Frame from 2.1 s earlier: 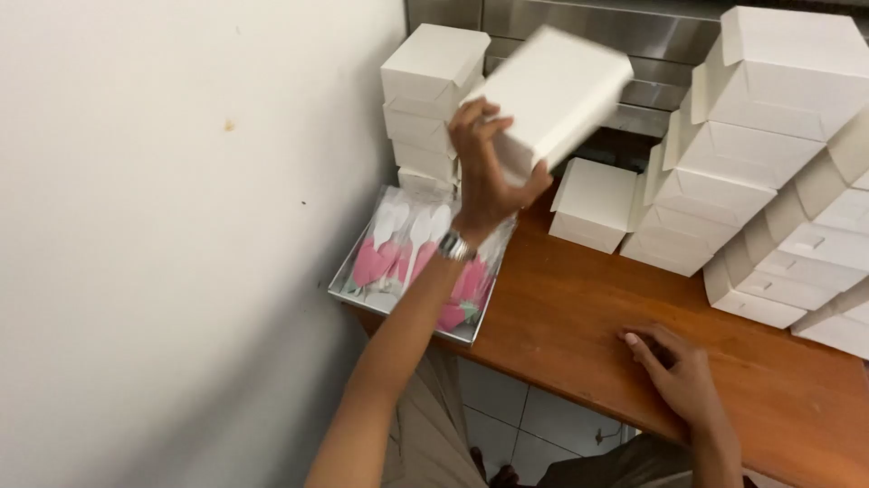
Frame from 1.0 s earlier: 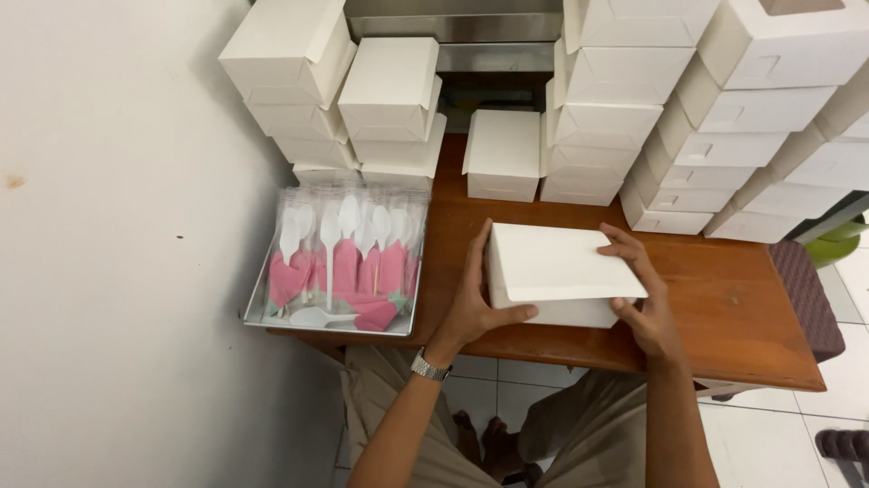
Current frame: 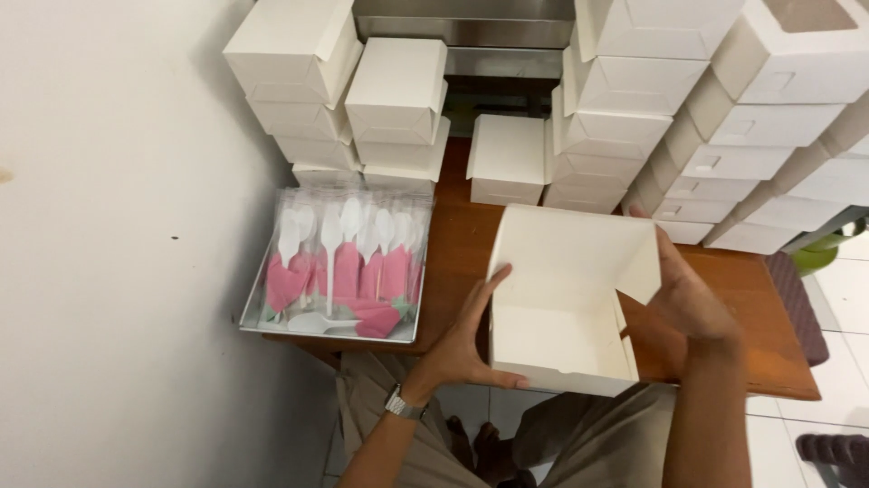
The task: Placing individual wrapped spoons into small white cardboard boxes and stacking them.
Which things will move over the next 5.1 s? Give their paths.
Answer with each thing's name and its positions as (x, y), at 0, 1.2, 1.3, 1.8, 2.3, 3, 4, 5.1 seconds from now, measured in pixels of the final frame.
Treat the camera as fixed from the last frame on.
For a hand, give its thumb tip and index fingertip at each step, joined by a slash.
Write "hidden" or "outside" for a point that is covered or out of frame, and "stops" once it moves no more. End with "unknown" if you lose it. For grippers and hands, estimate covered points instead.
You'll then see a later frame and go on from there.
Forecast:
small white cardboard box: (568, 305) (536, 298) (535, 293) (538, 277) (545, 287) (551, 276) (550, 283) (550, 300)
wrapped spoon with pink napkin: (348, 323) (348, 323) (348, 323) (342, 258) (548, 270) (541, 322) (555, 320) (555, 320)
left hand: (526, 387)/(509, 268) (499, 397)/(504, 290) (496, 396)/(496, 285) (497, 388)/(490, 276) (520, 385)/(488, 257) (523, 387)/(484, 255) (524, 367)/(480, 261) (492, 298)/(485, 269)
right hand: (675, 284)/(634, 217) (376, 299)/(372, 283) (362, 305)/(353, 281) (369, 261)/(366, 257) (569, 276)/(556, 228) (555, 319)/(535, 306) (624, 265)/(619, 258) (612, 307)/(607, 272)

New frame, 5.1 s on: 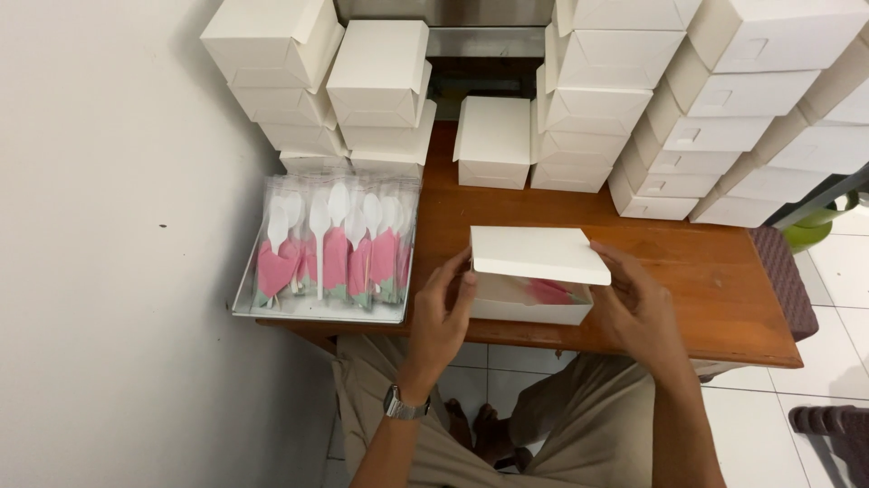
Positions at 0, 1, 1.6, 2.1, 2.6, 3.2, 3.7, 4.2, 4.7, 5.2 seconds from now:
small white cardboard box: (534, 274) (529, 260) (524, 261) (526, 256) (524, 254) (522, 255) (504, 251) (494, 237) (492, 144) (492, 112)
left hand: (475, 272)/(470, 245) (464, 269)/(466, 244) (488, 295)/(465, 245) (480, 290)/(479, 249) (495, 287)/(480, 250) (476, 280)/(489, 262) (532, 316)/(482, 253) (486, 288)/(477, 258) (480, 193)/(472, 155) (474, 144)/(473, 104)
right hand: (595, 280)/(590, 245) (589, 277)/(586, 247) (575, 316)/(577, 257) (566, 301)/(568, 255) (564, 306)/(568, 255) (562, 284)/(562, 260) (573, 274)/(561, 255) (588, 271)/(562, 264) (594, 263)/(568, 260) (588, 266)/(563, 265)

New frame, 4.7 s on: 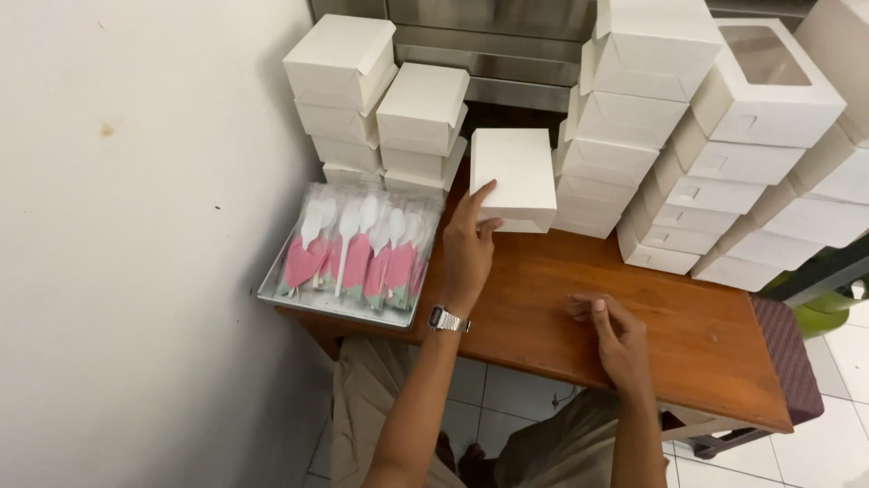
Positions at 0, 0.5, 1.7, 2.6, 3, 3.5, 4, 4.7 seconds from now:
small white cardboard box: (513, 179) (518, 154) stops
small white cardboard box: (339, 61) (339, 61) (339, 61) (345, 54) (374, 47) (565, 276) (544, 291) (533, 285)
left hand: (497, 220)/(495, 186) (497, 180)/(502, 145) (490, 179)/(475, 142) (381, 79)/(309, 42) (358, 81)/(307, 51) (525, 290)/(514, 216) (503, 277)/(493, 241) (479, 253)/(491, 261)
right hand: (594, 297)/(571, 293) (589, 300)/(566, 298) (588, 297)/(566, 301) (624, 297)/(573, 298) (624, 303)/(578, 290) (601, 324)/(622, 275) (563, 333)/(595, 272) (597, 322)/(603, 270)

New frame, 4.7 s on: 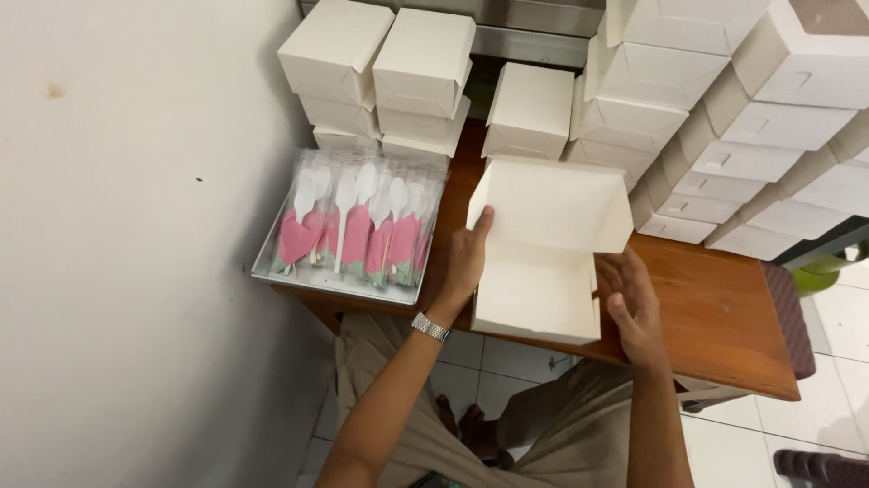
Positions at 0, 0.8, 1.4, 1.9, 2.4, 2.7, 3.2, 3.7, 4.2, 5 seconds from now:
small white cardboard box: (543, 253) (557, 288) (551, 275) (570, 265) (577, 269) (557, 271) (546, 268) stops
wrapped spoon with pink napkin: (299, 224) (299, 224) (299, 224) (299, 224) (316, 208) (351, 151) (546, 225) (535, 290) (528, 303) (580, 279)
left hand: (487, 220)/(497, 228) (509, 255)/(488, 194) (497, 255)/(476, 203) (523, 266)/(510, 279) (523, 281)/(519, 270) (508, 255)/(493, 243) (489, 242)/(468, 225) (472, 237)/(461, 220) (471, 237)/(463, 219) (481, 242)/(475, 239)
right hand: (613, 293)/(618, 238) (602, 272)/(630, 228) (540, 237)/(539, 211) (311, 212)/(367, 221) (333, 197)/(353, 189) (374, 150)/(374, 130) (559, 223)/(557, 192) (537, 286)/(526, 265) (525, 299)/(517, 286) (663, 239)/(666, 234)

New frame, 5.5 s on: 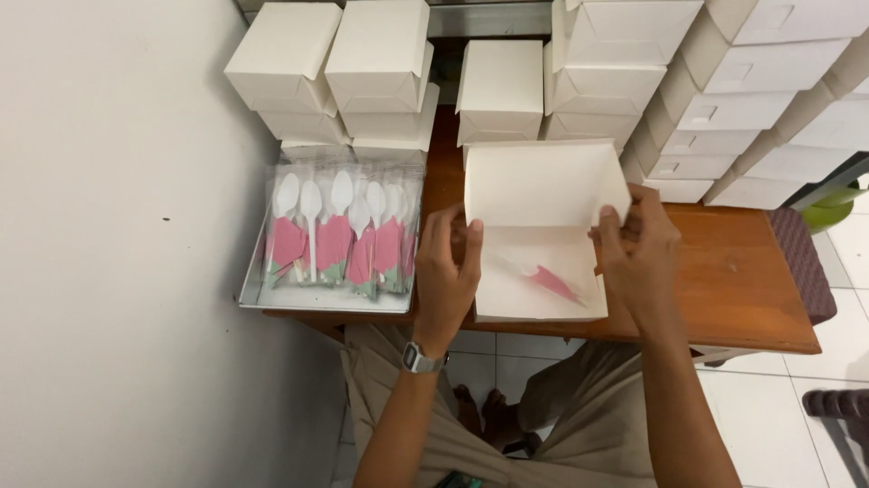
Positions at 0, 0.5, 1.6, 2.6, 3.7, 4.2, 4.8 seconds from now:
small white cardboard box: (540, 233) (535, 221) (533, 251) (533, 252) (527, 248) (535, 254) (538, 254)
left hand: (475, 223)/(467, 204) (475, 192)/(463, 169) (476, 264)/(475, 236) (479, 289)/(485, 238) (483, 287)/(475, 241) (519, 315)/(511, 261) (532, 291)/(474, 214)
right hand: (609, 210)/(616, 194) (615, 198)/(618, 177) (595, 266)/(589, 223) (589, 294)/(584, 243) (563, 302)/(567, 238) (580, 301)/(587, 241) (574, 308)/(588, 251)

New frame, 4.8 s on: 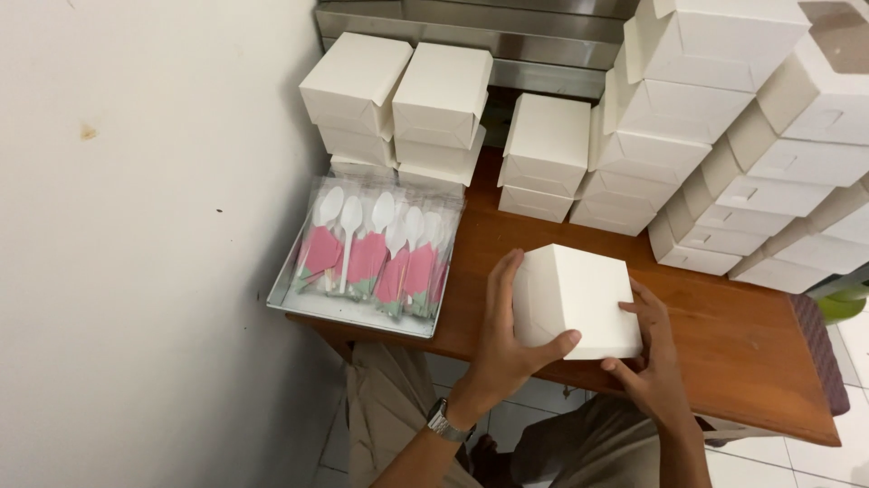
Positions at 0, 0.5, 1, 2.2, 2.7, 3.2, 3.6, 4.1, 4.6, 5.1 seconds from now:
small white cardboard box: (576, 301) (575, 296) (584, 294) (569, 293) (568, 294) (558, 304) (580, 290) (576, 310) (589, 301) (592, 334)
left hand: (575, 336)/(522, 253) (542, 302)/(520, 241) (567, 339)/(548, 256) (517, 268)/(521, 251) (564, 323)/(563, 301) (544, 316)/(528, 280) (539, 300)/(521, 249) (547, 292)/(514, 241) (554, 330)/(539, 249) (550, 363)/(551, 280)
right hand: (601, 360)/(620, 306) (605, 329)/(623, 277) (620, 334)/(629, 293) (591, 323)/(614, 285) (622, 303)/(610, 295) (611, 317)/(642, 285) (603, 355)/(638, 339) (550, 388)/(599, 364) (584, 362)/(602, 318) (578, 375)/(595, 327)

